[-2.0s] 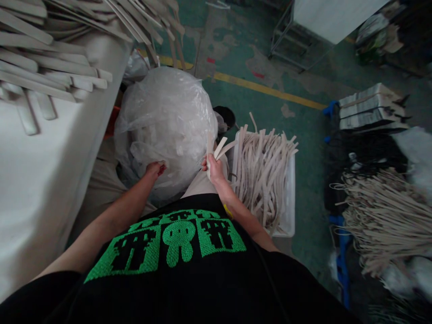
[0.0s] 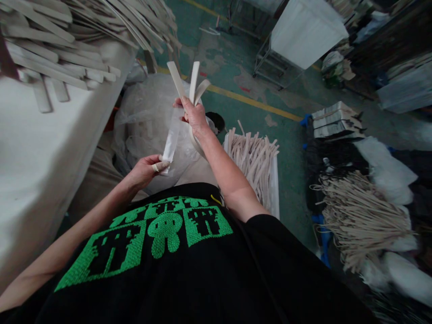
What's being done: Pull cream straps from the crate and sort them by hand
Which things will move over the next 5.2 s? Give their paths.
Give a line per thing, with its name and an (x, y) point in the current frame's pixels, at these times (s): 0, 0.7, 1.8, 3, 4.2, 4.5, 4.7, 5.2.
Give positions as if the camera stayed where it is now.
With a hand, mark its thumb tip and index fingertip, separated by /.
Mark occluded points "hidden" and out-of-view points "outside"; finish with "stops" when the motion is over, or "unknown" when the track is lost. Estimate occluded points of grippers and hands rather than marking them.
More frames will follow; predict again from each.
bunch of cream straps: (191, 97) (191, 72) (245, 143) (191, 167) (191, 158) (193, 153) (189, 146) (202, 143)
clear plastic film strip: (171, 140) (171, 133) (157, 153) (154, 151) hidden hidden hidden hidden
clear plastic film strip: hidden hidden hidden hidden (139, 141) (134, 137) (152, 141) (159, 143)
left hand: (172, 165)/(168, 164) (165, 179)/(162, 178) (160, 150)/(160, 150) (162, 147)/(161, 149) (169, 152)/(165, 155) (164, 147)/(162, 151) (174, 151)/(170, 154) (174, 148)/(171, 151)
right hand: (181, 85)/(174, 102) (182, 64)/(174, 71) (237, 140)/(233, 149) (185, 171)/(188, 181) (182, 160)/(192, 174) (183, 157)/(193, 171) (181, 153)/(190, 166) (184, 152)/(193, 166)

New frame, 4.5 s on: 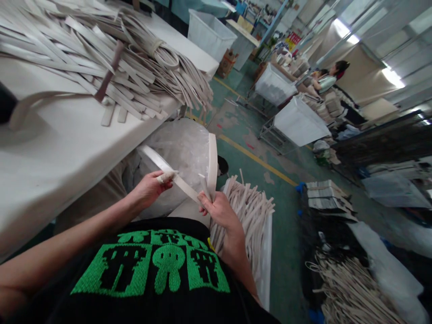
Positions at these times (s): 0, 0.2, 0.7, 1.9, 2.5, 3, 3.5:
bunch of cream straps: (201, 189) (200, 182) (213, 184) (218, 184) (215, 186) (241, 229) (232, 200)
clear plastic film strip: (159, 162) (173, 169) (178, 172) (182, 175) (191, 179) (202, 182) (196, 181)
left hand: (180, 177)/(175, 180) (187, 183)/(182, 184) (190, 181)/(185, 183) (190, 181)/(185, 181) (194, 183)/(194, 169) (184, 144)/(188, 144) (199, 172)/(199, 171)
right hand: (192, 190)/(195, 206) (193, 186)/(194, 200) (196, 187)/(198, 201) (199, 189)/(192, 195) (201, 195)/(194, 188) (228, 232)/(222, 230) (220, 207)/(219, 194)

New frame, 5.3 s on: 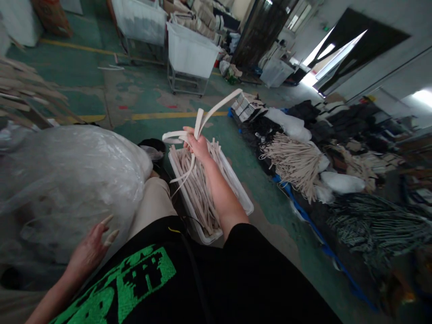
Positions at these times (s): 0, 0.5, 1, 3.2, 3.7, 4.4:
bunch of cream straps: (196, 131) (199, 166) (184, 134) (202, 188) (84, 216) (117, 210)
left hand: (113, 234)/(123, 220) (117, 247)/(120, 242) (110, 245)/(115, 241) unknown
right hand: (186, 133)/(183, 134) (201, 158)/(201, 158) (181, 123)/(178, 119) (197, 189)/(191, 194) (100, 237)/(109, 245) (107, 213)/(105, 218)

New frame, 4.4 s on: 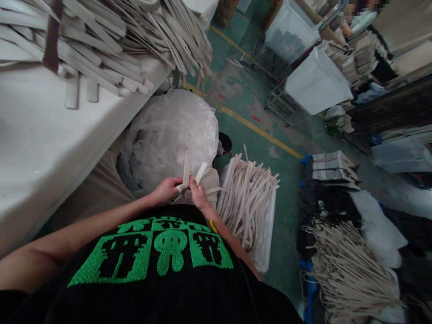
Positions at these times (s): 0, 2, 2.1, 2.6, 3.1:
bunch of cream straps: (192, 180) (213, 174) (210, 173) (183, 166) (171, 160)
clear plastic film strip: hidden hidden (166, 149) (169, 185) (172, 175)
right hand: (188, 178)/(180, 177) (207, 163)/(205, 173) (200, 166)/(199, 176) (175, 166)/(170, 170) (170, 164)/(167, 170)

